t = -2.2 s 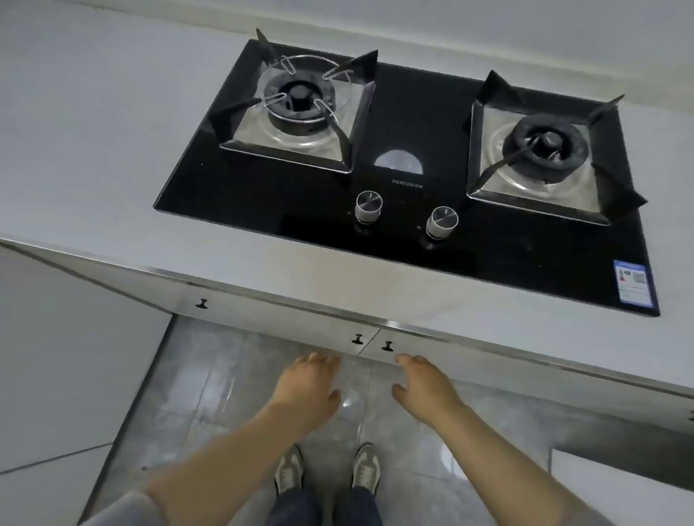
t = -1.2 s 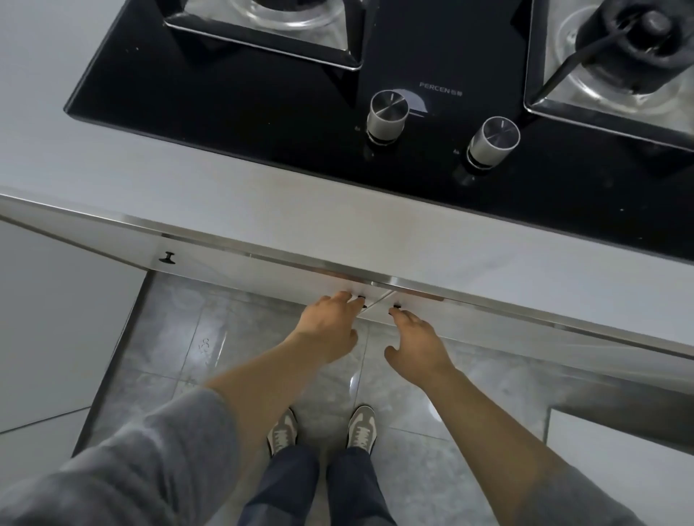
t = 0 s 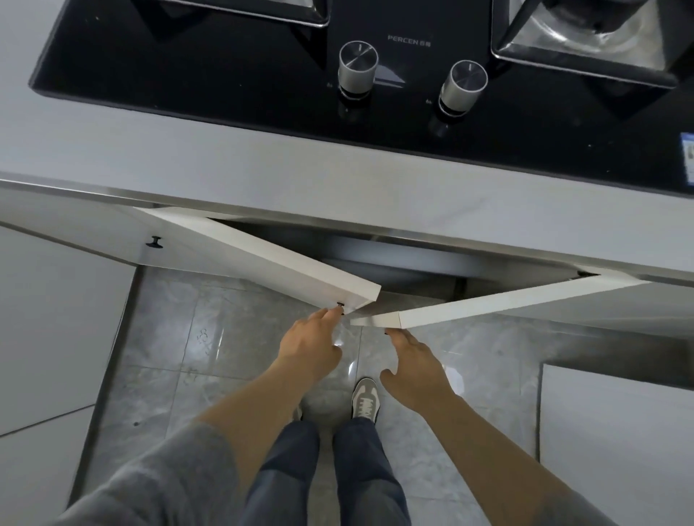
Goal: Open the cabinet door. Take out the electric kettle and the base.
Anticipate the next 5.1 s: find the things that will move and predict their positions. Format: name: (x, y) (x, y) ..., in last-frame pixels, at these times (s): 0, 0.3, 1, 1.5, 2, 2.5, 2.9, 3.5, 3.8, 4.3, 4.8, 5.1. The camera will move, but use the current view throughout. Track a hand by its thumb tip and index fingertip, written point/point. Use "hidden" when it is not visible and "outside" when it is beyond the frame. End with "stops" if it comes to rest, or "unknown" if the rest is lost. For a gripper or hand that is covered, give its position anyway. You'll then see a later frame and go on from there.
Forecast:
white cabinet door with black knob: (276, 271) (260, 270) (243, 280) (242, 281) (223, 291) (173, 326) (130, 327) (142, 332) stops
white cabinet door with black knob: (493, 304) (499, 314) (522, 351) (555, 379) (563, 389) stops
left hand: (335, 344)/(339, 302) (326, 361)/(334, 315) (313, 390)/(322, 338) (306, 399)/(314, 342) (283, 445)/(285, 379) (200, 462)/(179, 458) (57, 463)/(68, 506) outside (90, 515)/outside (313, 413)/(303, 449) (367, 353)/(364, 350) (370, 339)/(367, 328)
right hand: (377, 364)/(386, 325) (374, 381)/(395, 349) (427, 440)/(438, 435) (474, 489)/(469, 494) (396, 481)/(409, 466) (305, 486)/(333, 461) (217, 498)/(259, 464) outside/(213, 503) outside/(263, 489) (426, 414)/(434, 382) (429, 361)/(436, 342) (413, 343)/(420, 327)

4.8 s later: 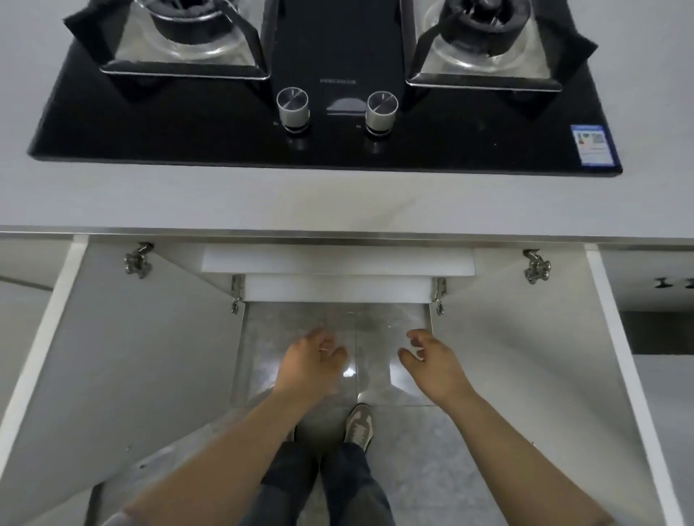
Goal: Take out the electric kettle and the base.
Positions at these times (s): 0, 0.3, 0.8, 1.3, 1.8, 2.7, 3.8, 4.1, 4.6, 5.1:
white electric kettle: (260, 219) (260, 219) (260, 219) (260, 219) (260, 219) (260, 219) (266, 240) (265, 273) (243, 338) (259, 347)
round white kettle base with cord: (432, 203) (432, 203) (432, 203) (432, 203) (429, 218) (384, 272) (374, 284) (373, 306) (328, 460) (420, 455)
black power plug: (366, 210) (366, 210) (366, 210) (366, 210) (359, 223) (312, 241) (304, 259) (302, 294) (302, 338) (353, 306)
left hand: (339, 347)/(337, 346) (348, 340)/(345, 330) (361, 306)/(359, 295) (362, 282)/(360, 272) (351, 287)/(350, 278) (274, 262)/(248, 249) (279, 269)/(270, 277) (269, 316)/(259, 325) (243, 394)/(234, 406) (239, 440)/(213, 468)
right hand: (400, 350)/(407, 333) (390, 339)/(396, 325) (394, 299)/(400, 282) (408, 260)/(426, 234) (395, 274)/(399, 260) (324, 289)/(327, 296) (322, 301)/(323, 310) (331, 319)/(331, 329) (354, 354)/(350, 369) (423, 348)/(411, 375)

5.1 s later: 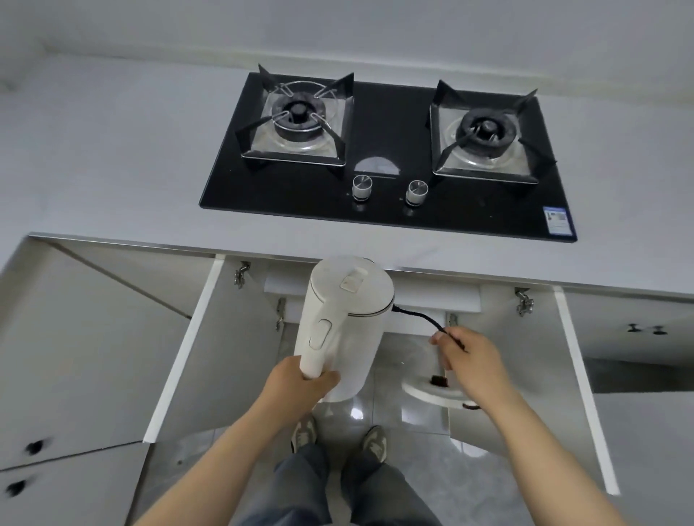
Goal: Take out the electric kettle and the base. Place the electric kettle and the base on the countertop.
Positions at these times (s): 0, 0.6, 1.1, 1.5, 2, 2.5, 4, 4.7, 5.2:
white electric kettle: (345, 325) (380, 334) (239, 355) outside outside outside outside outside outside
round white kettle base with cord: (436, 390) (527, 405) (371, 467) outside outside outside outside outside outside
black power plug: (397, 309) (458, 289) (299, 295) outside outside outside outside outside outside
left hand: (333, 374)/(320, 387) (369, 386)/(358, 408) (249, 419)/(224, 455) outside outside outside outside outside outside
right hand: (439, 333)/(432, 348) (495, 311)/(478, 321) (398, 297)/(379, 317) (95, 389)/(75, 417) outside outside outside outside outside

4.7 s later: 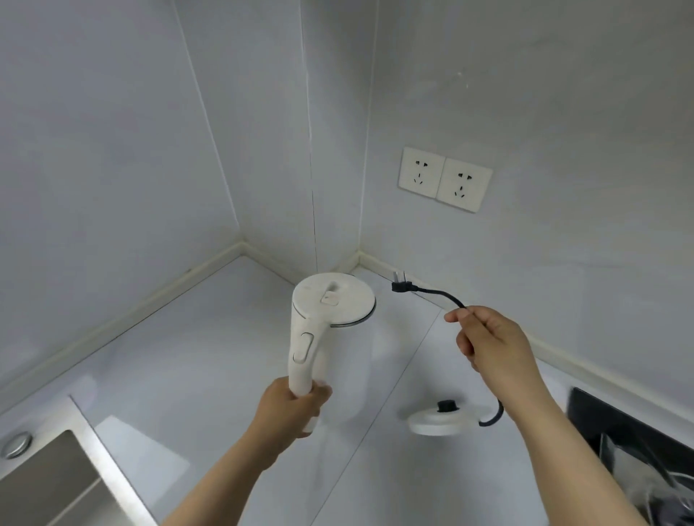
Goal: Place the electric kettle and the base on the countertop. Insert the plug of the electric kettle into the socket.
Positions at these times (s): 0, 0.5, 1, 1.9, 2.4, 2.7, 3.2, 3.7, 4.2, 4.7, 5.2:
white electric kettle: (331, 342) (346, 306) (351, 303) (354, 310) stops
round white kettle base with cord: (446, 419) (444, 386) (456, 405) (431, 381) (411, 361) stops
black power plug: (402, 285) (432, 241) (422, 281) (415, 297) (441, 319) (432, 324) (433, 262) (445, 209) (453, 197) stops
left hand: (326, 387)/(318, 402) (344, 341)/(340, 352) (352, 346)/(337, 361) (382, 390)/(372, 382) (431, 347)/(418, 348) (440, 327)/(436, 322) (443, 266)/(437, 261) (453, 210)/(453, 210) (464, 199)/(447, 197) (467, 200)/(449, 198) (454, 201)/(449, 196)
right hand: (466, 314)/(445, 322) (478, 274)/(460, 278) (477, 314)/(460, 317) (481, 345)/(462, 346) (511, 375)/(492, 377) (514, 373)/(497, 379) (499, 341)/(498, 342) (465, 332)/(472, 318) (457, 292)/(455, 286) (454, 293)/(453, 285) (453, 287)/(453, 281)

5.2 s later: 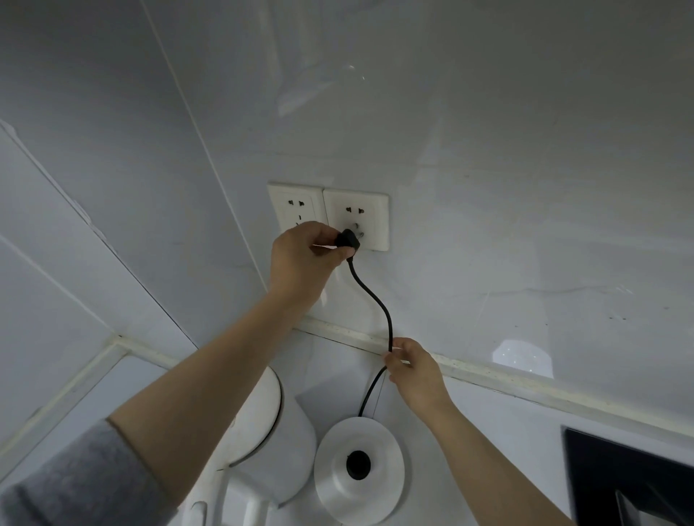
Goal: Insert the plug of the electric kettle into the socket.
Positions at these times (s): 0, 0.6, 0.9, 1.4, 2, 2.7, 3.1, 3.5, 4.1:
left hand: (350, 248)/(343, 241) (359, 248)/(343, 196) (358, 248)/(337, 197) (353, 250)/(337, 198) (352, 249)/(336, 202) (356, 263)/(339, 199) (354, 261)/(337, 202) (342, 240)/(335, 191) (346, 245)/(336, 196)
right hand: (386, 351)/(385, 342) (385, 351)/(381, 343) (383, 353)/(378, 345) (382, 351)/(378, 349) (382, 352)/(377, 348) (383, 354)/(377, 349) (390, 312)/(392, 308) (355, 244)/(390, 237) (352, 244)/(389, 241)

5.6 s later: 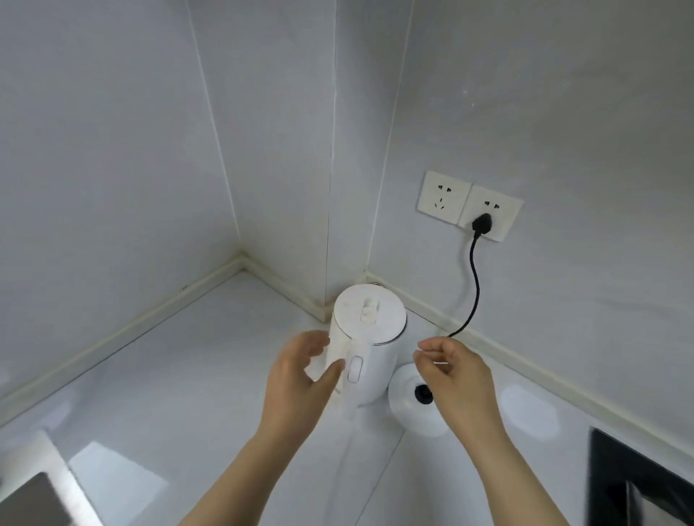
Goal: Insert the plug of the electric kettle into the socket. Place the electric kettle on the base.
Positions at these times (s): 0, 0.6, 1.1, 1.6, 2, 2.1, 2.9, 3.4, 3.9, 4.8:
white electric kettle: (365, 342) (362, 341) (359, 347) (435, 359) (448, 373) (445, 370) (441, 366) (436, 332) stops
left hand: (341, 362)/(332, 339) (275, 413)/(269, 391) (279, 417)/(275, 394) (325, 418)/(322, 395) (345, 424)/(343, 400) (347, 425)/(344, 401) (350, 425)/(349, 400) (358, 417)/(355, 392) (374, 434)/(373, 408) outside
right hand: (420, 356)/(417, 347) (336, 368)/(349, 382) (367, 372)/(362, 380) (455, 393)/(452, 398) (478, 419)/(476, 423) (476, 417)/(479, 422) (473, 404)/(479, 409) (462, 352)/(471, 354) (475, 389)/(494, 378) outside

